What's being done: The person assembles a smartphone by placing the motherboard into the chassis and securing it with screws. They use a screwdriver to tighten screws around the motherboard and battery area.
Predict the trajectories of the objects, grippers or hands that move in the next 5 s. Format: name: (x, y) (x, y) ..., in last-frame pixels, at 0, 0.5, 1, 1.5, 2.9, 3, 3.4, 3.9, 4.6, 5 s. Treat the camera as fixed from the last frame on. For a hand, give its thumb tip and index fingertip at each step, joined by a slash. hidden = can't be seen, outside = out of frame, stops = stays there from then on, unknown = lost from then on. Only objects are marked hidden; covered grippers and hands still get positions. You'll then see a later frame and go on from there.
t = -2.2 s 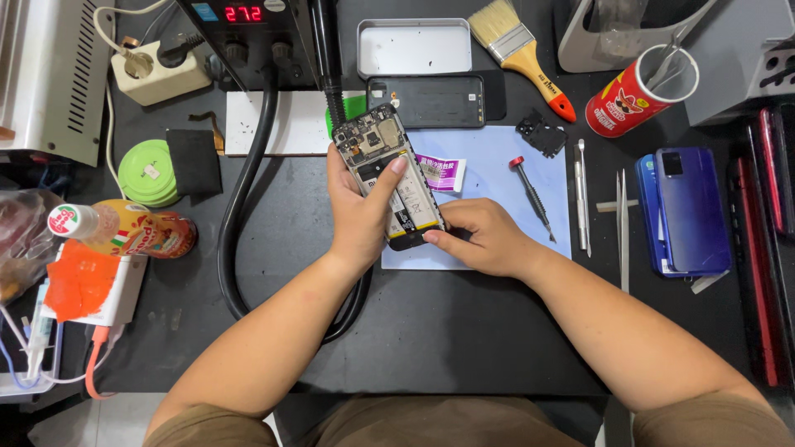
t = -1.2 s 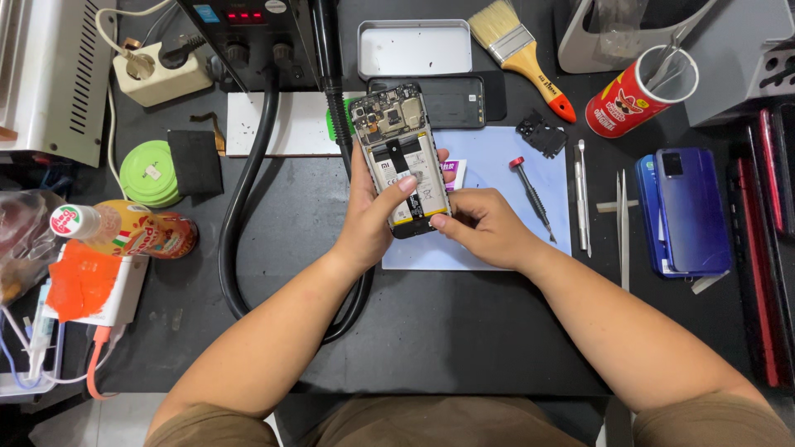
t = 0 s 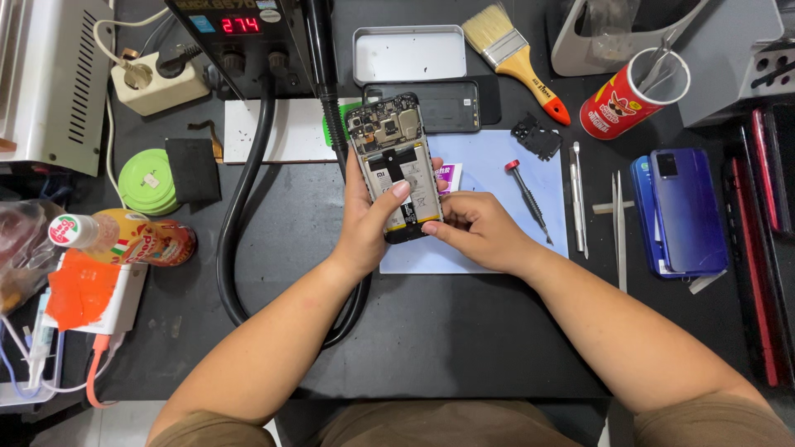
opened smartphone with exposed battery: (395, 168) (393, 166) (398, 172) (395, 173) (404, 180) (405, 180) (406, 179) (406, 179) (409, 182) (401, 180)
left hand: (405, 184)/(388, 131) (401, 180)/(387, 129) (401, 179)/(390, 135) (422, 191)/(392, 141) (427, 198)/(405, 142) stops
right hand: (429, 230)/(439, 233) (429, 228)/(450, 232) (428, 233)/(457, 237) (439, 239)/(440, 244) (445, 244)/(443, 247) (445, 244)/(443, 246) (445, 243)/(442, 246) (447, 244)/(444, 247) (448, 250)/(442, 255) (454, 255)/(451, 254)

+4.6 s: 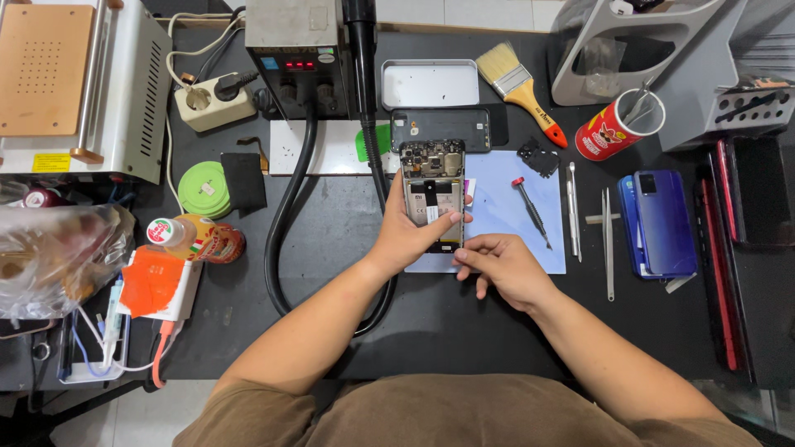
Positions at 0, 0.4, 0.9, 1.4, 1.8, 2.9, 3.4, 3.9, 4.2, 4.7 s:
opened smartphone with exposed battery: (434, 196) (431, 195) (424, 188) (418, 184) (431, 195) (424, 192) (415, 184) (417, 185) (429, 196) (445, 204)
left hand: (455, 213)/(438, 168) (453, 210)/(435, 166) (445, 201)/(427, 166) (441, 198)/(419, 161) (453, 214)/(433, 167) (442, 205)/(426, 172) (435, 198)/(415, 161) (438, 199)/(419, 162) (451, 211)/(430, 168) (454, 218)/(443, 176)
right hand: (463, 253)/(457, 257) (468, 257)/(465, 256) (467, 250)/(462, 256) (478, 239)/(465, 249) (465, 253)/(455, 263) (469, 251)/(463, 252) (487, 234)/(476, 241) (507, 221)/(500, 231) (498, 227)/(525, 194) (475, 230)/(471, 217)

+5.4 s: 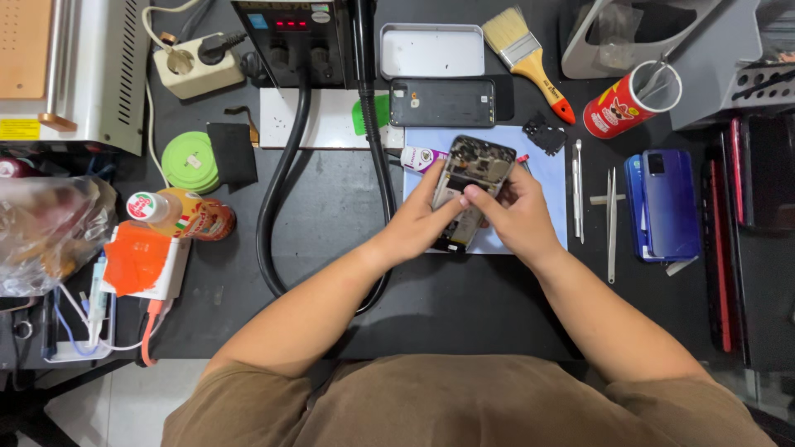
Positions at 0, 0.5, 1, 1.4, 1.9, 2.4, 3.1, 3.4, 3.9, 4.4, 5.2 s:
opened smartphone with exposed battery: (467, 194) (469, 192) (465, 190) (462, 191) (439, 176) (431, 172) (440, 183) (444, 192) stops
black plastic motherboard cover: (544, 134) (544, 134) (544, 134) (544, 134) (544, 134) (541, 143) (516, 152) (494, 167) (474, 159) (471, 159) (465, 160)
left hand: (467, 199)/(467, 161) (466, 197)/(468, 163) (462, 193)/(463, 161) (461, 193)/(461, 165) (434, 180)/(435, 146) (428, 175)/(435, 140) (437, 170)/(446, 149) (441, 168)/(448, 155) stops
right hand: (470, 190)/(471, 172) (471, 183)/(468, 173) (468, 190)/(496, 157) (465, 193)/(480, 176) (515, 168)/(535, 144) (532, 159)/(539, 134) (532, 142)/(539, 124) (489, 176)/(502, 143) (464, 170)/(478, 141) (463, 173)/(467, 154) (455, 174)/(456, 154)

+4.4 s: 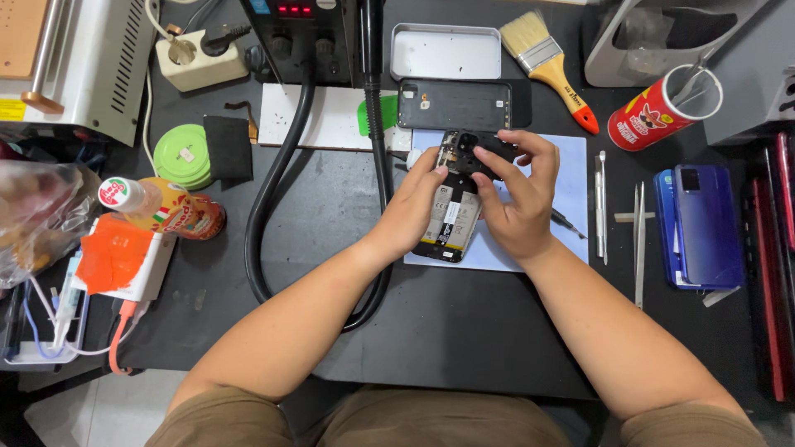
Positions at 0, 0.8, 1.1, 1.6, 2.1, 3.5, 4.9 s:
opened smartphone with exposed battery: (453, 197) (456, 196) (455, 200) (454, 206) (460, 204) (475, 207) (465, 207)
black plastic motherboard cover: (482, 154) (475, 155) (470, 156) (470, 166) (474, 164) (493, 171) (475, 170)
left hand: (441, 168)/(461, 155) (444, 165)/(463, 155) (442, 161)/(455, 162) (442, 162)/(457, 175) (447, 159)/(461, 172) (461, 163)/(471, 172) (447, 154)/(468, 169)
right hand: (474, 174)/(478, 153) (465, 176)/(467, 152) (465, 180)/(462, 160) (470, 187)/(477, 150) (532, 167)/(553, 144) (537, 168)/(551, 156) (667, 145)/(670, 135)

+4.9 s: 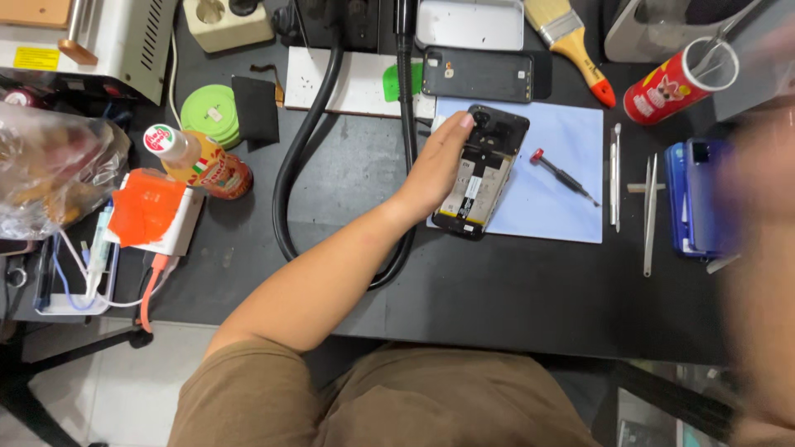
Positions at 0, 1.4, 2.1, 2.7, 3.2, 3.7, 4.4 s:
opened smartphone with exposed battery: (481, 173) (484, 177) (483, 164) (524, 166) (513, 209) (516, 211) (522, 207)
black plastic motherboard cover: (497, 129) (497, 138) (483, 116) (502, 129) (479, 201) (479, 206) (488, 207)
black precision screwdriver with red cap: (564, 176) (564, 176) (564, 176) (564, 176) (564, 176) (564, 176) (563, 150)
left hand: (466, 119)/(484, 136) (468, 128)/(488, 138) (455, 122)/(475, 119) (480, 138)/(483, 121) (484, 227)/(492, 183) (476, 226)/(491, 181) (495, 225)/(498, 190)
right hand: (690, 95)/(692, 88) (517, 151)/(506, 154) (511, 149)/(526, 111) (513, 215)/(550, 143) (524, 244)/(525, 179) (531, 230)/(539, 178) (559, 153)/(614, 106)

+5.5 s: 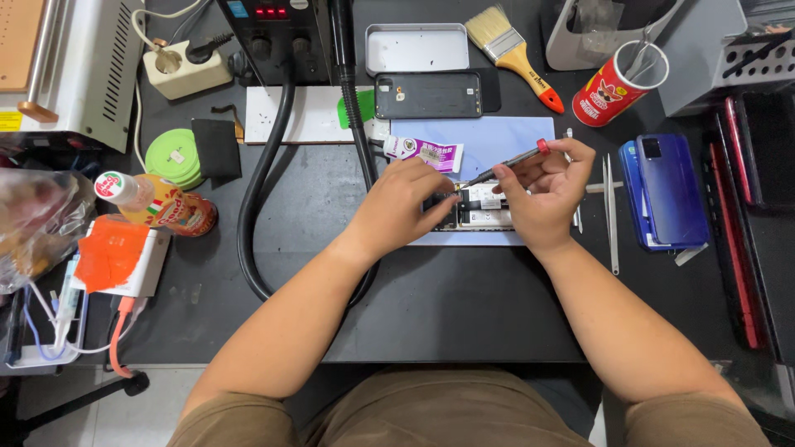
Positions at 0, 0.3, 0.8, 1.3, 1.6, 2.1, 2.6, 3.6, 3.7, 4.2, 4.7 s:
black precision screwdriver with red cap: (504, 165) (506, 164) (508, 165) (509, 164) (508, 165) (508, 167) (513, 167) (512, 170) (511, 169) (498, 170) (484, 174)
left hand: (453, 202)/(444, 194) (450, 199)/(449, 192) (450, 193)/(449, 188) (453, 191)/(452, 182) (453, 194)/(455, 183) (451, 188)/(452, 179) (450, 193)/(448, 184) (447, 193)/(443, 188) (449, 192)/(446, 187) (447, 226)/(444, 200) (446, 226)/(439, 199)
right hand: (499, 170)/(547, 145) (499, 167)/(549, 142) (505, 170)/(553, 148) (506, 170)/(553, 147) (503, 172)/(551, 149) (504, 174)/(552, 152) (508, 173)/(556, 152) (506, 174)/(558, 156) (506, 174)/(554, 156) (491, 180)/(530, 157) (481, 182)/(514, 158)

